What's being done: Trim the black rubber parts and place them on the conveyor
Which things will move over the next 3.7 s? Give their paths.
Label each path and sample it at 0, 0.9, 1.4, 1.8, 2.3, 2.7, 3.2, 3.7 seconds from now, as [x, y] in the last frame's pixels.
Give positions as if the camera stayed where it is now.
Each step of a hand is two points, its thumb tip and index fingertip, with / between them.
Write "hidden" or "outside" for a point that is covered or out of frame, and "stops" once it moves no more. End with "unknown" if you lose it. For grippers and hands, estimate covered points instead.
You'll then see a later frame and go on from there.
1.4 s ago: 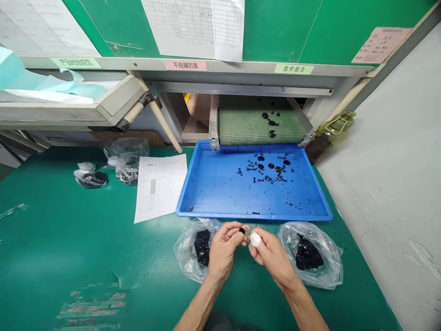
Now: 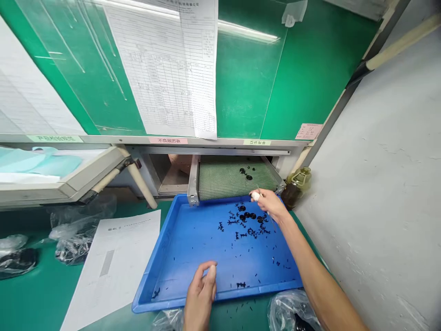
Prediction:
round black rubber part: [251, 194] outside outside outside outside outside outside [232, 317]
left hand: [215, 264]/[217, 265] outside outside outside outside outside outside [234, 318]/[232, 309]
right hand: [252, 195]/[250, 197] outside outside outside outside outside outside [244, 317]/outside

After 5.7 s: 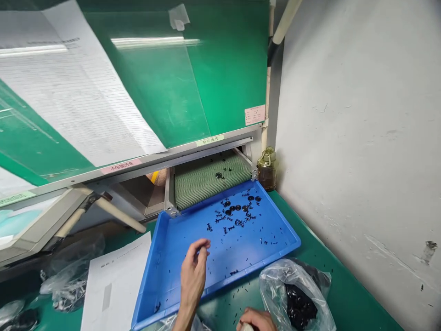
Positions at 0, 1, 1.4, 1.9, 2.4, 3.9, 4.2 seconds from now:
thin metal trimming tool: hidden hidden [242, 312] outside outside [221, 304] [224, 294]
round black rubber part: hidden [229, 219] [225, 307] outside outside [212, 301] [212, 288]
left hand: [204, 246]/[207, 242] [230, 219]/[231, 215] [224, 311]/[227, 297] outside outside [211, 304]/[214, 296] [211, 291]/[215, 283]

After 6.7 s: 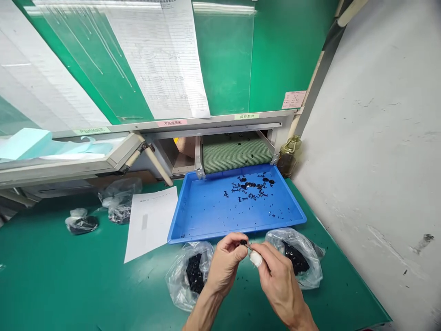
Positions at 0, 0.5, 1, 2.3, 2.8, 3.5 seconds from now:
thin metal trimming tool: [250, 249] [240, 261] [238, 263] [244, 240] [244, 249] [245, 270]
round black rubber part: [243, 243] [233, 259] [228, 261] [231, 235] [230, 250] [193, 260]
left hand: [249, 248]/[246, 240] [239, 262]/[242, 254] [233, 261]/[240, 261] [234, 238]/[235, 236] [227, 252]/[239, 252] [190, 264]/[192, 258]
right hand: [261, 255]/[246, 249] [253, 267]/[237, 261] [245, 269]/[238, 277] [248, 242]/[246, 251] [247, 249]/[243, 258] [247, 272]/[246, 283]

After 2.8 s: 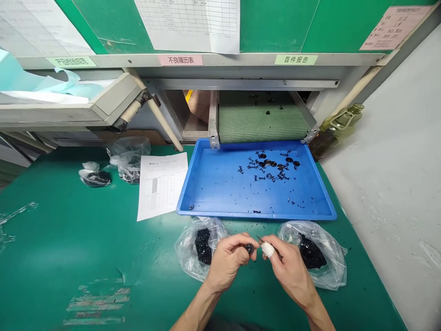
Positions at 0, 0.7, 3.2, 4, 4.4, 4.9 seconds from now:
thin metal trimming tool: [262, 243] [260, 264] hidden [260, 261] [253, 258] [255, 259]
round black rubber part: [249, 248] [203, 243] hidden hidden hidden hidden
round black rubber part: hidden hidden [272, 188] [250, 255] [244, 257] [247, 261]
left hand: [247, 252]/[258, 248] [199, 247]/[202, 240] [276, 183]/[274, 182] [247, 254]/[250, 246] [241, 257]/[243, 247] [244, 261]/[243, 253]
right hand: [267, 245]/[260, 251] [264, 270]/[259, 277] [286, 248]/[272, 237] [273, 271]/[255, 260] [266, 269]/[250, 257] [268, 269]/[252, 255]

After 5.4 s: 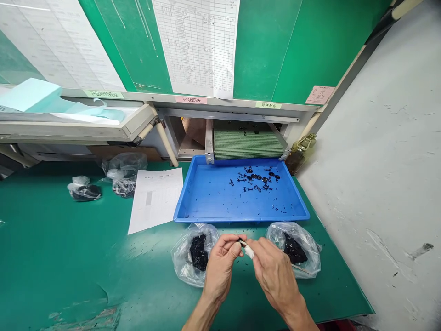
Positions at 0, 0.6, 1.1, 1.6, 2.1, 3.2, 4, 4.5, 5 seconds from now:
thin metal trimming tool: [245, 245] [244, 244] [241, 237] [241, 231] [243, 221] [250, 271] [236, 262] [230, 263] [228, 262]
clear plastic bag of black rubber parts: [195, 254] [195, 254] [195, 254] [195, 254] [195, 254] [201, 254] [214, 261] stops
round black rubber part: [240, 242] [239, 240] [237, 234] [236, 229] [233, 220] hidden [222, 257] [224, 261] [224, 260]
left hand: [242, 243]/[238, 240] [239, 242]/[237, 240] [238, 235]/[235, 232] [236, 231]/[234, 229] [234, 220]/[233, 219] [191, 256]/[189, 250] [222, 259]/[223, 250] [223, 261]/[227, 255] [223, 260]/[228, 258]
right hand: [259, 250]/[245, 247] [252, 245]/[245, 253] [248, 238]/[240, 244] [244, 232]/[244, 243] [246, 223]/[240, 223] [224, 267]/[214, 262] [244, 266]/[230, 262] [243, 268]/[226, 264] [236, 267]/[228, 275]

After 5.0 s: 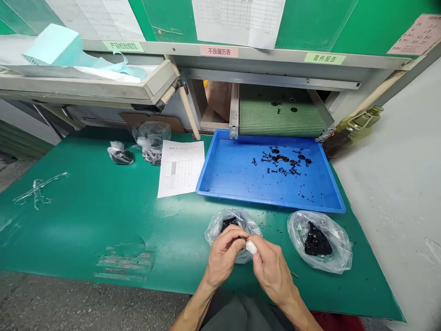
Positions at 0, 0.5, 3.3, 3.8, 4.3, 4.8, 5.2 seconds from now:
thin metal trimming tool: [248, 242] [257, 220] hidden hidden hidden hidden hidden
round black rubber part: [245, 240] [254, 217] hidden hidden hidden hidden hidden
round black rubber part: [274, 103] [274, 103] [283, 99] [286, 136] [292, 215] [282, 225] [272, 236]
left hand: [244, 239]/[250, 239] [257, 219]/[261, 214] [281, 103]/[279, 98] unknown
right hand: [256, 248]/[248, 254] [265, 224]/[258, 227] unknown

